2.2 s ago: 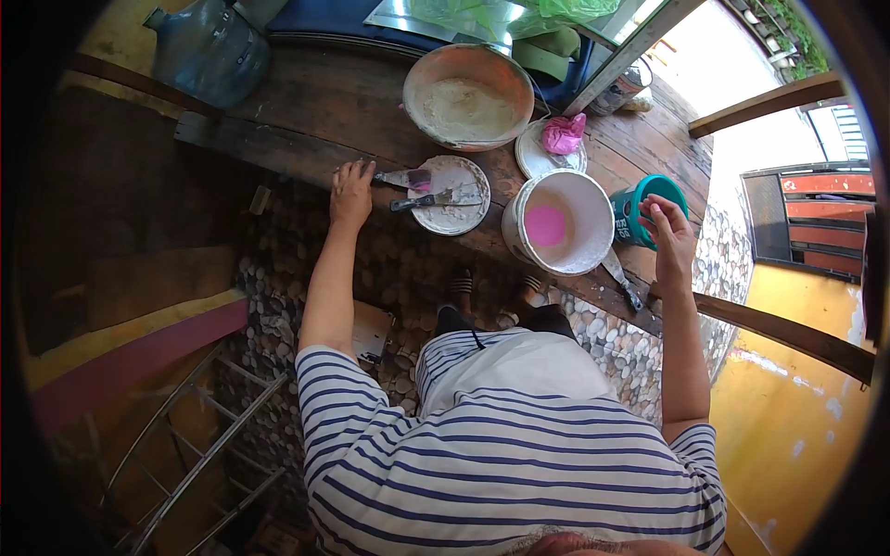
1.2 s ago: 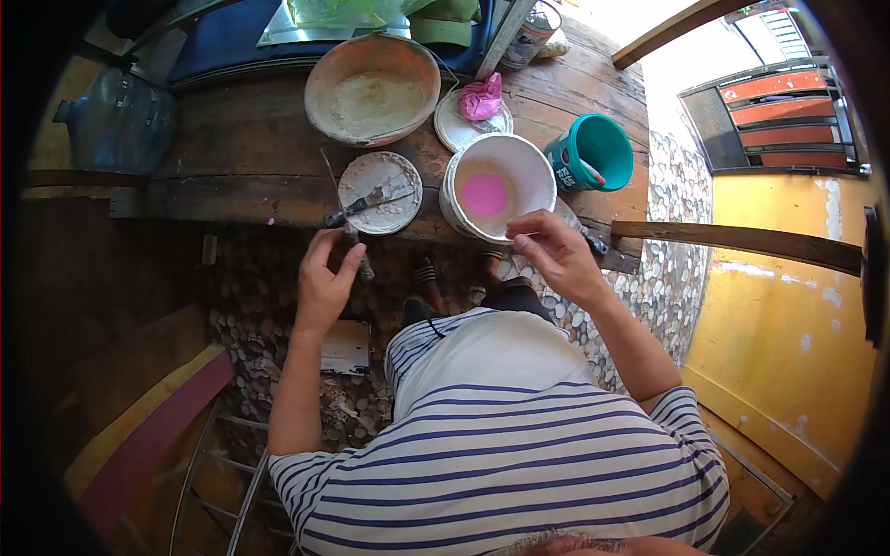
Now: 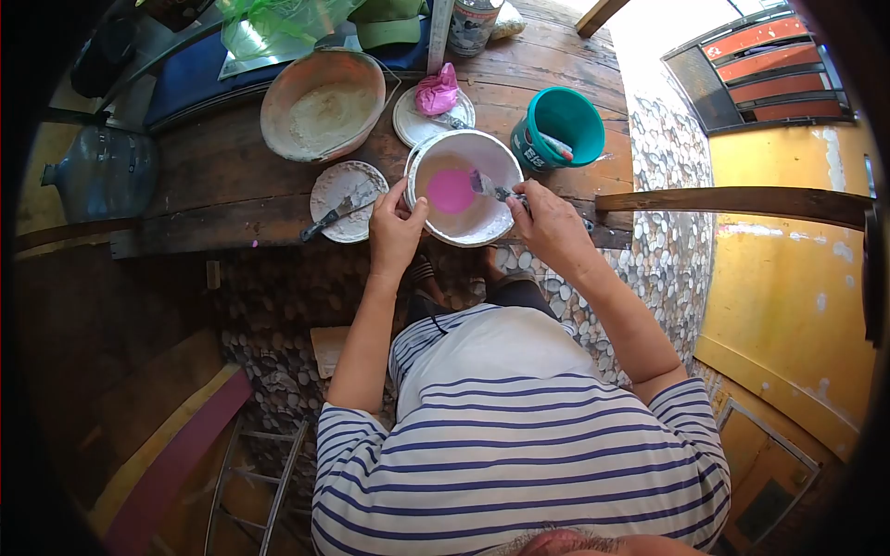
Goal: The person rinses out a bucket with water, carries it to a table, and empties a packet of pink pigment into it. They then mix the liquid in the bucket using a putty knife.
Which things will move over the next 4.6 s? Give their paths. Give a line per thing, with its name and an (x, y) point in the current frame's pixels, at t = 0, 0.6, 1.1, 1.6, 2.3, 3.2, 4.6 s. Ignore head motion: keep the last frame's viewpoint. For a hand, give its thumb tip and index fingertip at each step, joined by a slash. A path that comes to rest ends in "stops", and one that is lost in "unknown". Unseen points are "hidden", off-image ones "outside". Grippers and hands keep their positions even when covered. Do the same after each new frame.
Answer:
pink-stained putty knife: (501, 193) (475, 214) (483, 204) (474, 200) (484, 198) (460, 197) (485, 223)
white plastic bucket: (463, 188) (470, 204) (468, 204) (467, 204) (466, 204) (466, 207) (483, 217)
left hand: (425, 201)/(410, 180) (444, 222)/(426, 192) unknown
right hand: (513, 202)/(523, 195) (486, 228)/(493, 223) (491, 224)/(499, 218) (480, 220)/(488, 216) (490, 217)/(500, 214) (475, 222)/(476, 206) (502, 245)/(501, 235)

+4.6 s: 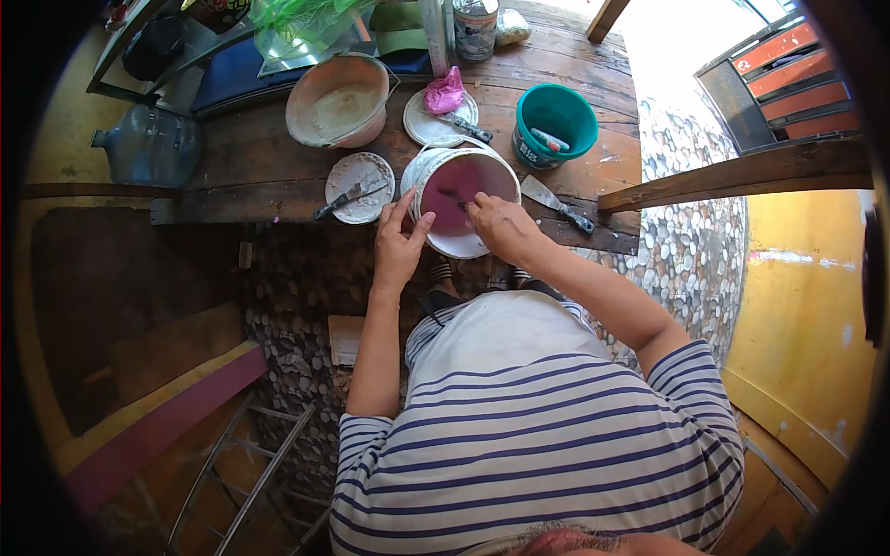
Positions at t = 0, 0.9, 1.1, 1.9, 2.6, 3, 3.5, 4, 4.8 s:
pink-stained putty knife: (460, 203) (471, 205) (481, 187) (451, 224) (461, 203) (458, 204) (465, 183) (476, 192) (470, 193)
right hand: (474, 223)/(475, 215) (489, 227)/(485, 220) (486, 208)/(491, 205) (464, 228)/(472, 220) (473, 226)/(477, 217) (480, 228)/(469, 213) (485, 209)/(476, 197) (481, 207)/(485, 202) (469, 208)/(476, 197)

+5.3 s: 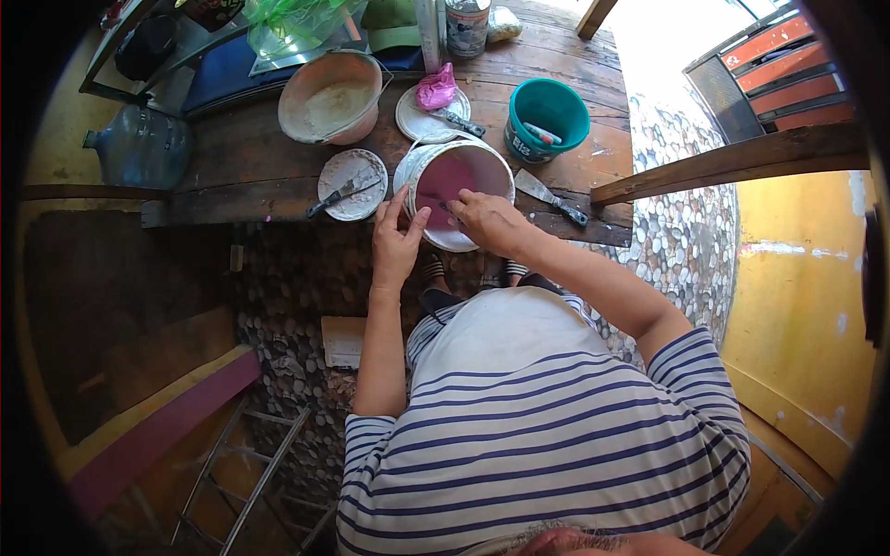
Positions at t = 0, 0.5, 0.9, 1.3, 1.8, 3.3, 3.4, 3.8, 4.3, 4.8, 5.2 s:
pink-stained putty knife: (444, 204) (471, 187) (466, 204) (465, 208) (455, 211) (450, 176) (433, 194) (433, 174) (439, 204) (434, 186) (432, 181)
white plastic bucket: (456, 193) (453, 193) (453, 193) (453, 191) (453, 190) (451, 189) (448, 185) (444, 182) (429, 176) (414, 176) (415, 177)
left hand: (428, 212)/(409, 186) (427, 212)/(407, 188) (427, 210)/(407, 186) (427, 209)/(407, 185) (423, 208)/(404, 185) (417, 203)/(399, 181) (413, 200)/(395, 178) (407, 198)/(392, 176) (392, 188)/(381, 166) (384, 194)/(375, 180) (385, 195)/(377, 182)
right hand: (454, 222)/(457, 210) (473, 199)/(481, 193) (473, 202)/(483, 201) (466, 209)/(478, 212) (462, 222)/(467, 216) (456, 195)/(462, 190) (447, 209)/(451, 202) (449, 194)/(444, 185) (440, 207)/(447, 203) (433, 187)/(445, 185) (433, 181)/(445, 178)

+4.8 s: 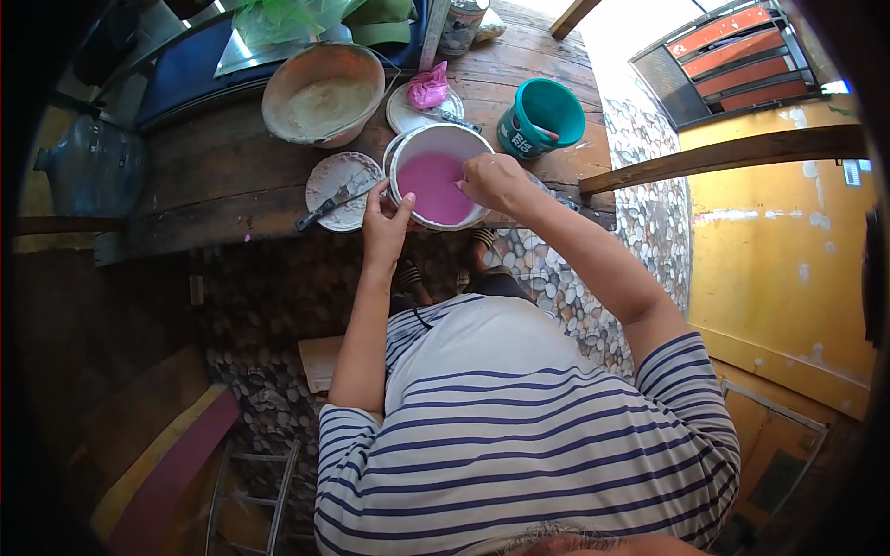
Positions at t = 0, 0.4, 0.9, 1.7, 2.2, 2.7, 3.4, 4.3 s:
pink-stained putty knife: (462, 185) (458, 180) (456, 182) (450, 174) (435, 185) (447, 168) (453, 177) (445, 196)
left hand: (412, 196)/(393, 181) (414, 196)/(397, 183) (413, 197)/(396, 182) (414, 198)/(396, 182) (413, 197)/(395, 182) (428, 212)/(399, 202) stops
right hand: (462, 186)/(472, 184) (461, 179)/(470, 176) (466, 182)/(468, 174) (456, 178)/(464, 172) (444, 183)/(455, 176) (453, 172)/(464, 173) (462, 180)/(472, 177) (447, 188)/(460, 185)

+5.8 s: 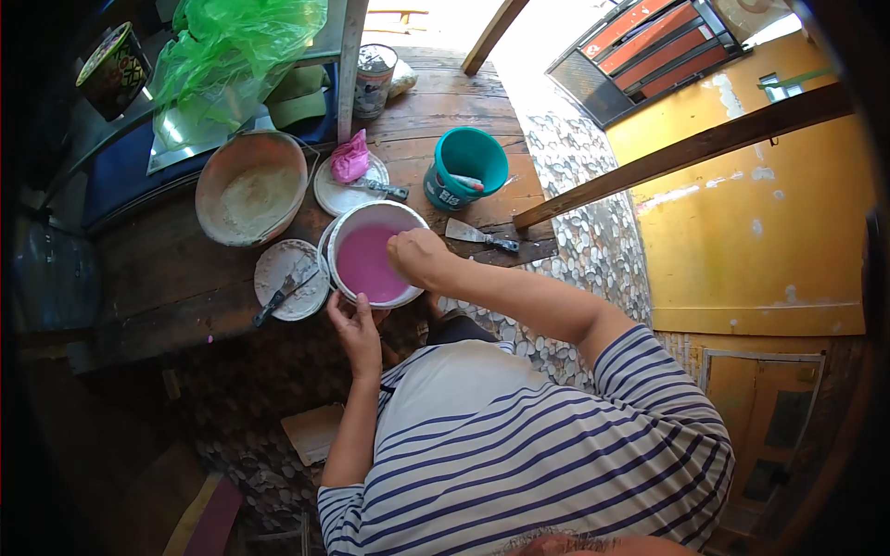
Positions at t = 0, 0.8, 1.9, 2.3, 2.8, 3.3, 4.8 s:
pink pigment packet: (350, 160) (350, 160) (355, 153) (360, 154) (362, 154) (387, 126) (421, 257)
left hand: (361, 296)/(344, 287) (343, 191)/(335, 191) (354, 162)/(337, 153) (360, 150)/(352, 150) (352, 138)/(350, 143) (387, 105)/(382, 102) (419, 274)/(437, 268)
right hand: (397, 259)/(402, 260) (394, 251)/(394, 252) (390, 225)/(398, 211) (397, 217)/(401, 205) (404, 206)/(411, 186) (423, 164)/(439, 122) (420, 271)/(423, 259)

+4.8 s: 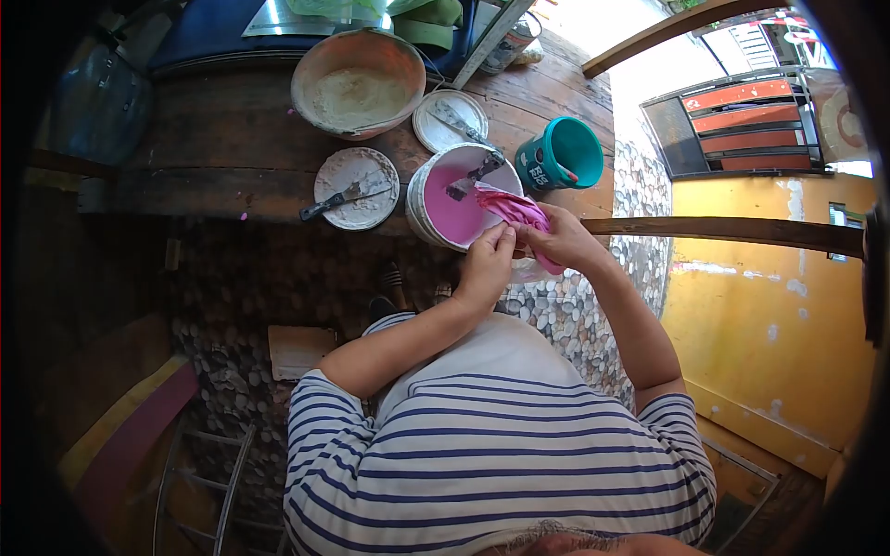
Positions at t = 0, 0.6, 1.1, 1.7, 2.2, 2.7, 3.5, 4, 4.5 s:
pink pigment packet: (517, 214) (503, 214) (493, 209) (492, 209) (491, 213) stops
left hand: (512, 229)/(528, 231) (509, 231)/(524, 230) (516, 205)/(533, 219) (503, 207)/(520, 209) (504, 202)/(523, 207) (498, 206)/(522, 210) (506, 209)/(520, 209) (503, 210)/(515, 212) (503, 210)/(504, 212)
right hand: (515, 226)/(516, 217) (512, 233)/(518, 232) (515, 226)/(509, 216) (515, 228)/(518, 223) (517, 228)/(512, 221) (519, 232)/(514, 226) (520, 235)/(519, 230) (523, 239)/(514, 222) (526, 240)/(519, 223)

